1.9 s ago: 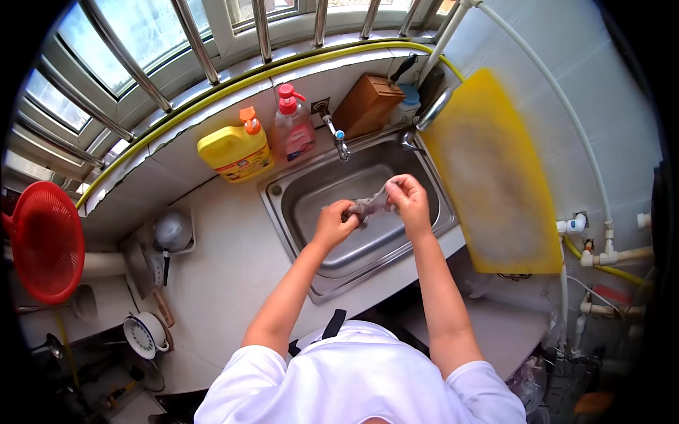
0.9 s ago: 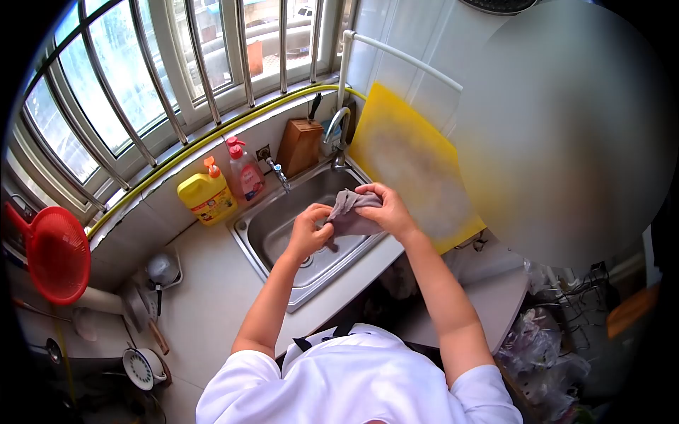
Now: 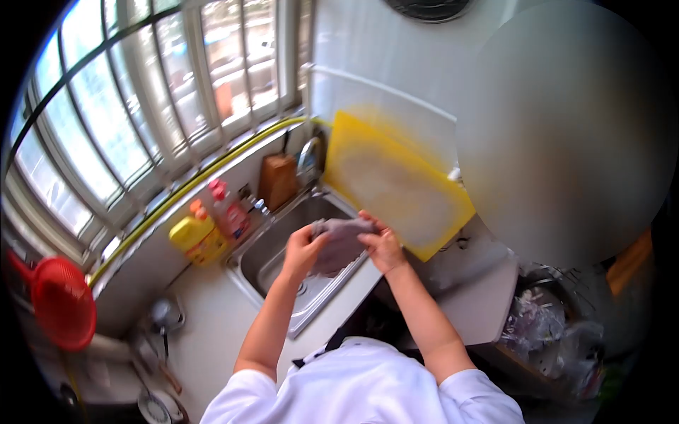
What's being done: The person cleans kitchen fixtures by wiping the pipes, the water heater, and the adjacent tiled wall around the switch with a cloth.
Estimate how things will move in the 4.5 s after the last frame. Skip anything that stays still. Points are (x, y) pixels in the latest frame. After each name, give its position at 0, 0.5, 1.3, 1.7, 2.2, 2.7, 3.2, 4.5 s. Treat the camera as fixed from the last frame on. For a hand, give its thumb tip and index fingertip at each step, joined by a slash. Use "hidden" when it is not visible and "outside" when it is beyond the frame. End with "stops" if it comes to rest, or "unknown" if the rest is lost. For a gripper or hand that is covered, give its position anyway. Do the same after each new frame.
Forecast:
grey cleaning cloth: (339, 243) (389, 261) (475, 278) (558, 249) (564, 161) (566, 159) (569, 158) (543, 125)
left hand: (328, 237)/(326, 226) (379, 261)/(373, 250) (476, 264)/(476, 272) (524, 233)/(523, 218) (572, 176)/(570, 143) (565, 118)/(570, 120) (555, 164)/(547, 133) (523, 156)/(516, 120)
right hand: (359, 237)/(360, 212) (395, 246)/(395, 242) (471, 286)/(483, 267) (562, 250)/(565, 240) (568, 161)/(570, 142) (576, 169)/(576, 151) (574, 165)/(579, 147) (550, 133)/(547, 113)

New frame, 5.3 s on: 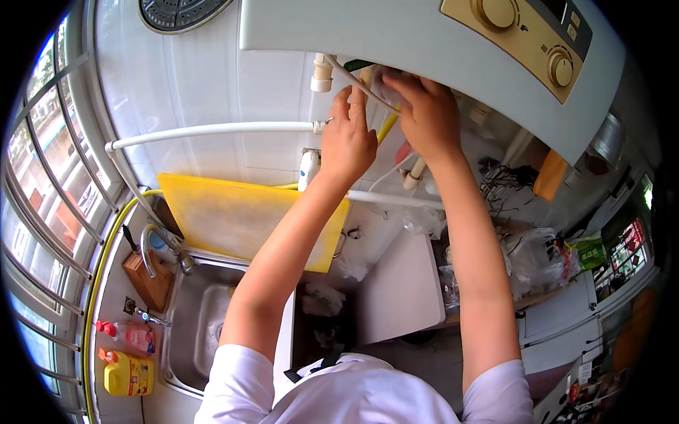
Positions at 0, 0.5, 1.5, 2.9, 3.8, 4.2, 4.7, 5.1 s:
grey cleaning cloth: (386, 85) (416, 107) (485, 123) (475, 144) (463, 156) (458, 140) (452, 121) (442, 120)
left hand: (368, 130)/(356, 80) (363, 139)/(356, 95) (358, 144)/(353, 100) (355, 145)/(352, 101) (453, 190)/(456, 142) (509, 136)/(493, 109) (470, 170)/(457, 142) (452, 171)/(443, 146)
right hand: (404, 98)/(391, 77) (435, 120)/(414, 95) (482, 134)/(481, 112) (470, 142)/(478, 130) (471, 139)/(478, 124) (493, 119)/(486, 114) (454, 124)/(455, 105) (453, 126)/(448, 110)

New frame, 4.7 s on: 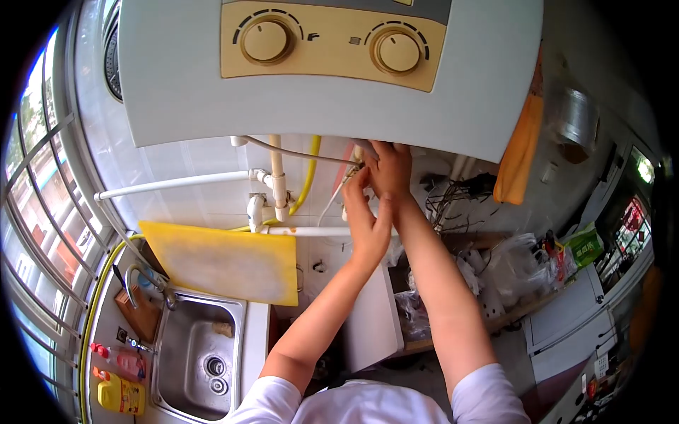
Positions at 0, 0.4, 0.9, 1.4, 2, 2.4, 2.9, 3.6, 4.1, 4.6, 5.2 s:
grey cleaning cloth: (366, 147) (354, 149) (388, 153) (365, 169) (338, 187) (342, 201) (357, 208) (390, 161) (358, 190) (352, 209) (365, 198)
left hand: (386, 194)/(367, 168) (366, 199)/(352, 176) (399, 167)/(377, 138) (400, 159)/(393, 135) (336, 199)/(318, 171) (341, 210)/(336, 190) (354, 218)/(353, 198) (357, 174)/(352, 147) (333, 200)/(336, 183) (334, 220)/(338, 199) (345, 235)/(341, 212)
right hand: (371, 150)/(366, 130) (369, 153)/(359, 138) (386, 168)/(393, 135) (406, 176)/(406, 153) (380, 183)/(378, 167) (375, 190)/(374, 176) (368, 208)/(363, 194) (392, 170)/(389, 152) (362, 202)/(356, 187) (353, 222)/(346, 208) (361, 210)/(358, 193)

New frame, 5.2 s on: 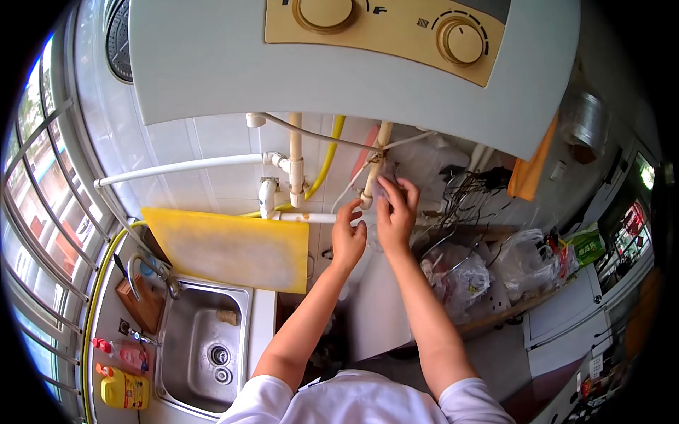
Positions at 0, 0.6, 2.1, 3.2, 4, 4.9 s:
grey cleaning cloth: (386, 185) (339, 221) (356, 197) (358, 206) stops
left hand: (361, 223)/(358, 199) (329, 216)/(316, 208) (351, 209)/(352, 191) (351, 220)/(355, 199) (357, 217)/(357, 190) (367, 212)/(365, 186)
right hand: (381, 198)/(379, 180) (375, 229)/(368, 208) (368, 219)/(372, 196) (365, 223)/(367, 201) (365, 222)/(374, 196) (360, 231)/(366, 202)

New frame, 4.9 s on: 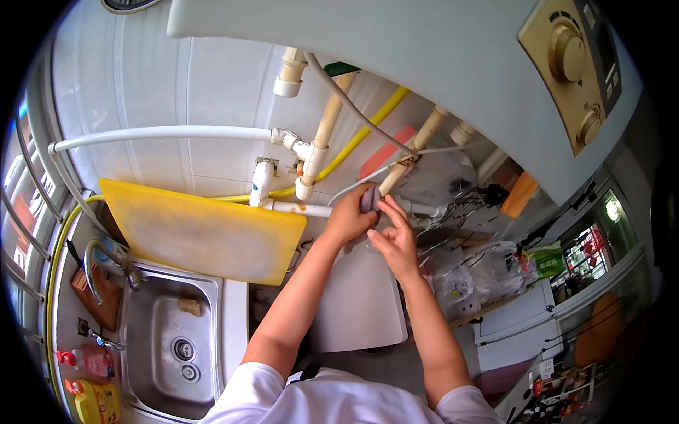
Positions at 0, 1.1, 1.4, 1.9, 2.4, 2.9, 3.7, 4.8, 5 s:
grey cleaning cloth: (369, 199) (387, 204) (378, 229) (375, 230) (370, 230) (381, 228) (390, 208) (388, 220) (386, 203)
left hand: (375, 212)/(374, 184) (376, 205)/(371, 189) (379, 203)/(375, 193) (377, 202)/(372, 194) (377, 202)/(371, 191) (376, 204)/(369, 191) (372, 204)/(373, 189) (379, 230)/(375, 213) (377, 204)/(388, 195)
right hand: (371, 234)/(380, 203) (387, 204)/(390, 191) (383, 202)/(377, 187) (378, 203)/(370, 185) (380, 202)/(374, 189) (394, 212)/(392, 202) (389, 202)/(390, 196) (394, 218)/(396, 208) (395, 227)/(405, 214)

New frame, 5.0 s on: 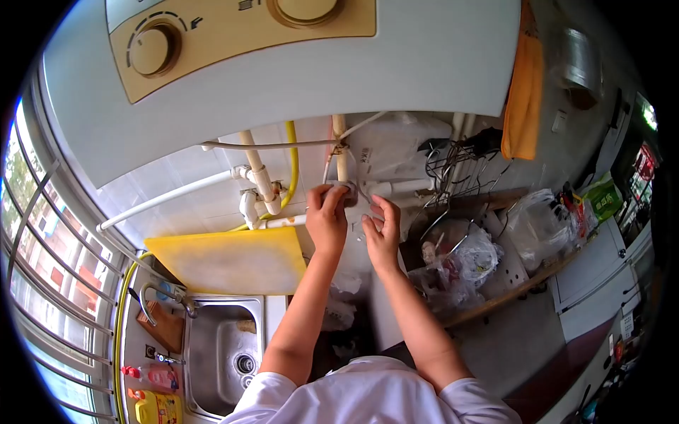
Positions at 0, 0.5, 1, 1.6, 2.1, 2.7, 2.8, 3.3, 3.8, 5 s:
grey cleaning cloth: (346, 194) (395, 195) (388, 187) (330, 213) (392, 217) (395, 211) (387, 212) (349, 233) (303, 239) (317, 209)
small clear plastic bag: (363, 231) (363, 231) (363, 231) (363, 231) (363, 231) (363, 231) (363, 231) (363, 231) (363, 231) (541, 259)
left hand: (339, 198)/(342, 186) (387, 237)/(383, 214) (379, 256)/(382, 245) (328, 264)/(331, 259) (328, 275)/(330, 272) (335, 279)/(338, 277) (340, 280)/(343, 277) (341, 256)/(330, 244) (305, 245)/(296, 233) (326, 224)/(333, 209)
right hand: (366, 214)/(374, 198) (399, 196)/(405, 182) (392, 198)/(385, 182) (334, 225)/(328, 210) (396, 212)/(398, 198) (395, 212)/(399, 201) (386, 212)/(390, 204) (351, 232)/(351, 214) (354, 253)/(354, 224) (556, 284)/(561, 275)

